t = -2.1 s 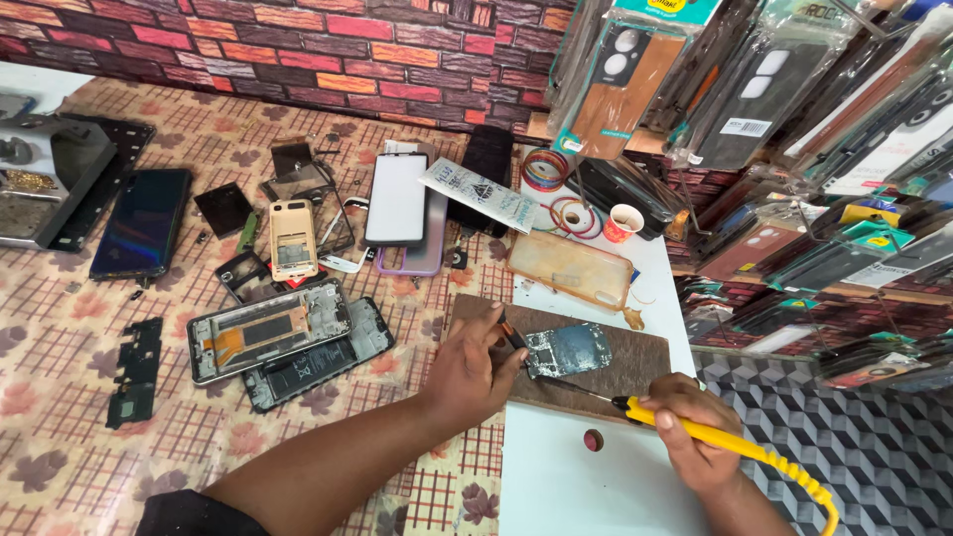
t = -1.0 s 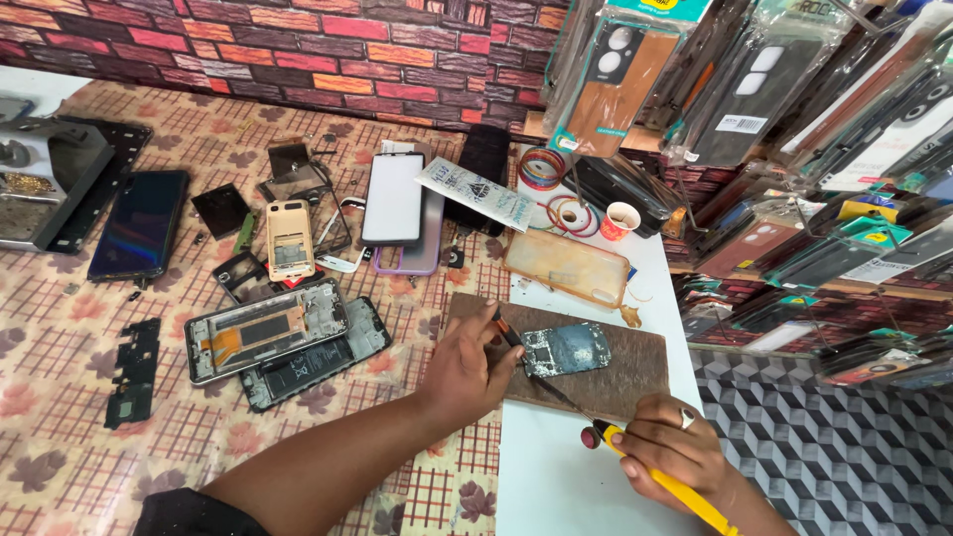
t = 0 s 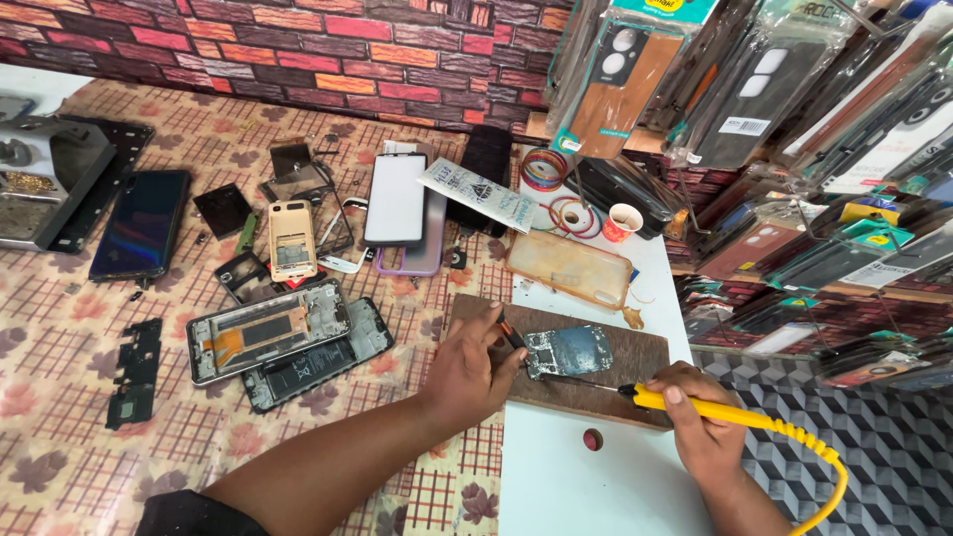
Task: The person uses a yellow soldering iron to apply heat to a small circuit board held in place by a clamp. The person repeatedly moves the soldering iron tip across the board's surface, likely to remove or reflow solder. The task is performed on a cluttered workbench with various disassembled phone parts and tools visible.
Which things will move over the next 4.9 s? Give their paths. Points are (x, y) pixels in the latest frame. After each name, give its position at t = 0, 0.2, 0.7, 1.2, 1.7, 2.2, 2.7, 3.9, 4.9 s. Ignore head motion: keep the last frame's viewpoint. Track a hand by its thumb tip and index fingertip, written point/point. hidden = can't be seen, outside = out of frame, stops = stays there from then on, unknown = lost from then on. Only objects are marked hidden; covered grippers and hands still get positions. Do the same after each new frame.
yellow soldering iron: (666, 402) (664, 403) (663, 404) (658, 424) (671, 396) (667, 395) (661, 419) (672, 388) (679, 378)
right hand: (670, 390)/(657, 389) (668, 393)/(655, 390) (666, 393)/(653, 390) (653, 421)/(653, 414) (676, 385)/(662, 385) (672, 384)/(659, 385) (658, 410)/(651, 405) (679, 374)/(665, 376) (687, 362)/(672, 363)

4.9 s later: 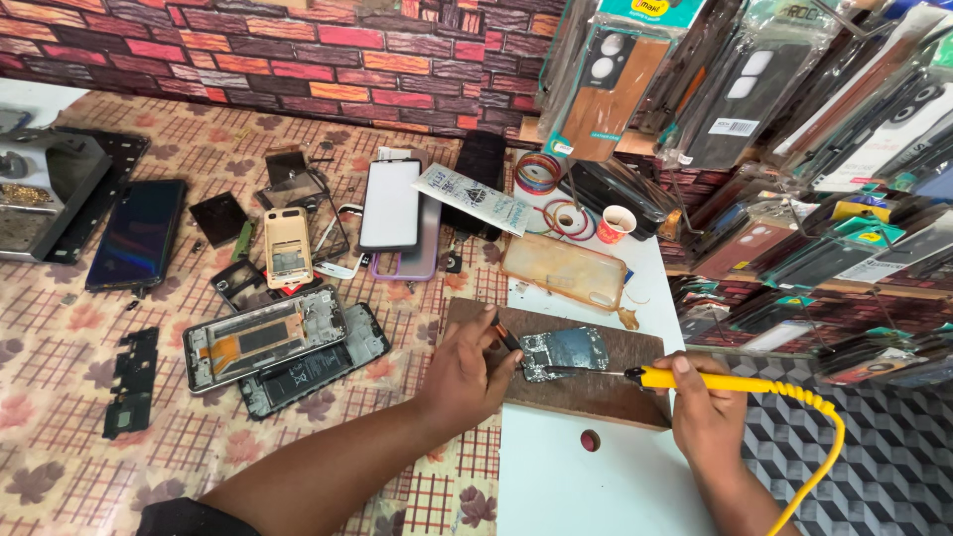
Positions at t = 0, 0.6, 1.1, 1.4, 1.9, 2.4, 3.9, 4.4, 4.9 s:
yellow soldering iron: (673, 380) (669, 378) (666, 380) (648, 432) (672, 384) (668, 382) (662, 396) (671, 378) (669, 378)
right hand: (681, 364)/(667, 365) (674, 363)/(661, 364) (668, 366)/(655, 368) (644, 427)/(642, 419) (678, 369)/(668, 369) (673, 370)/(660, 370) (664, 384)/(652, 382) (681, 364)/(666, 363) (675, 365)/(660, 365)

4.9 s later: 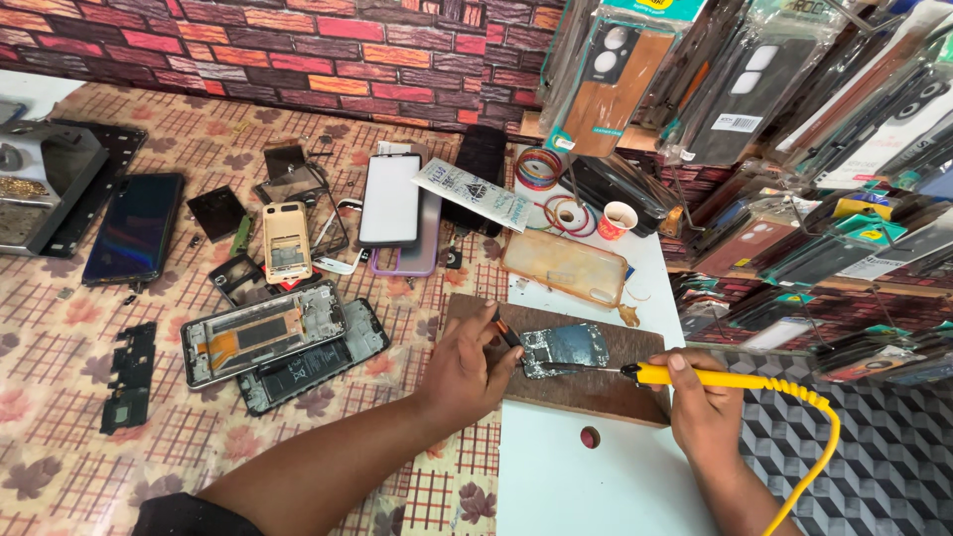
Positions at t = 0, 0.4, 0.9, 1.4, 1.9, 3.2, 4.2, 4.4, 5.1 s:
yellow soldering iron: (670, 375) (667, 382) (664, 394) (674, 384) (671, 384) (677, 386) (670, 387) (667, 396) (675, 387)
right hand: (676, 362)/(661, 362) (673, 367)/(656, 367) (668, 382)/(655, 380) (685, 373)/(672, 372) (681, 371)/(667, 370) (685, 375)/(674, 374) (676, 375)/(661, 378) (671, 383)/(661, 385) (684, 375)/(671, 376)

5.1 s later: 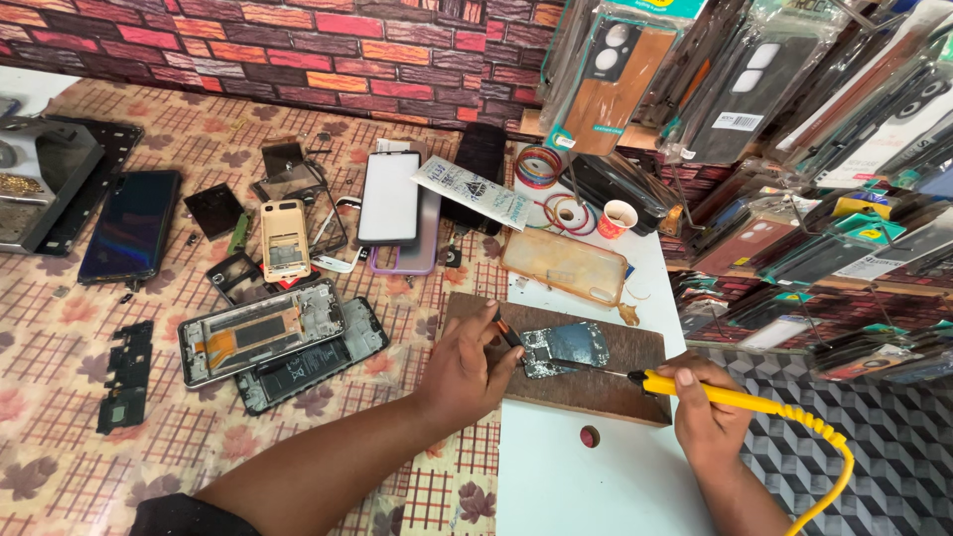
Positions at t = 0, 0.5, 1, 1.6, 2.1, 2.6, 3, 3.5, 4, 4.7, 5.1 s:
right hand: (683, 375)/(671, 376) (674, 386)/(661, 387) (702, 363)/(690, 361) (689, 362)/(676, 365) (687, 362)/(675, 367) (698, 366)/(689, 367) (693, 369)/(684, 371) (691, 373)/(680, 375) (683, 385)/(674, 389) stops

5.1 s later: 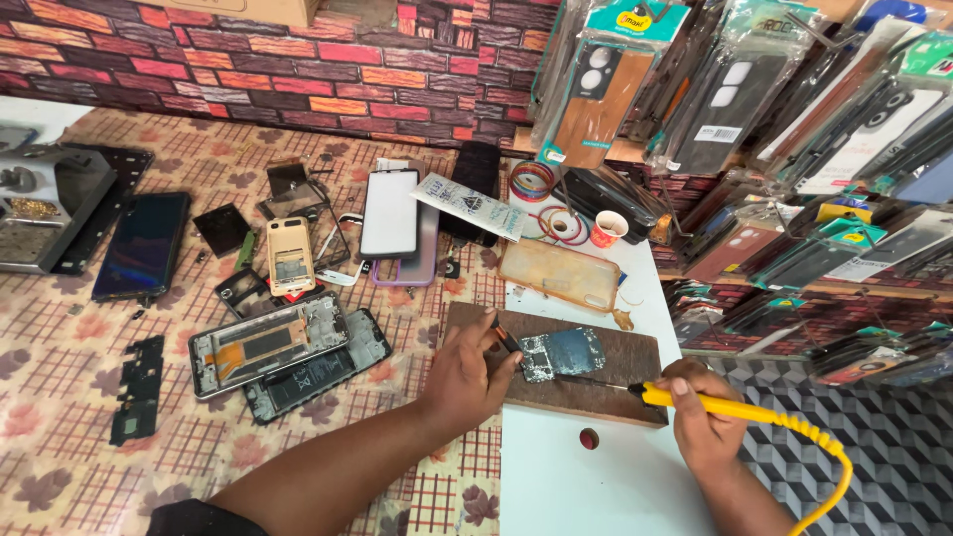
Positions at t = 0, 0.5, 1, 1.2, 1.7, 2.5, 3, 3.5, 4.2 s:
yellow soldering iron: (675, 399) (670, 374) (660, 362) (663, 369) (663, 371) (669, 360) (659, 357) (662, 356) (665, 365)
right hand: (680, 387)/(666, 390) (668, 361)/(657, 361) (666, 349)/(650, 349) (665, 357)/(652, 357) (665, 359)/(651, 358) (686, 349)/(664, 351) (669, 344)/(648, 347) (672, 341)/(650, 345) (682, 347)/(659, 353)

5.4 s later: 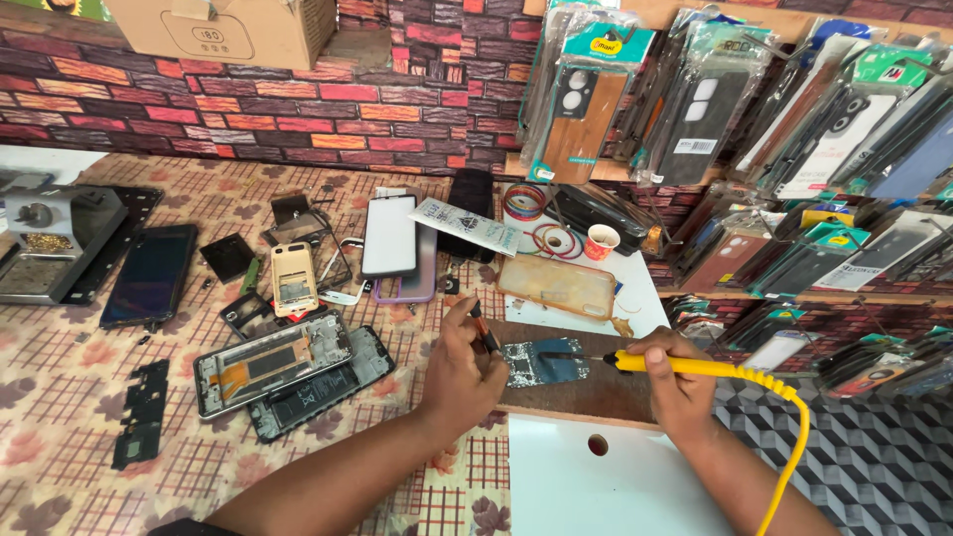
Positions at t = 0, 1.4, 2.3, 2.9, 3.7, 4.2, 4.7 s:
yellow soldering iron: (651, 363) (639, 361) (651, 350) (640, 354) (641, 346) stops
right hand: (652, 351)/(637, 352) (632, 349)/(625, 347) (651, 335)/(637, 336) (639, 341)/(627, 345) (636, 327)/(623, 336) (646, 322)/(632, 332) (642, 328)/(631, 337)

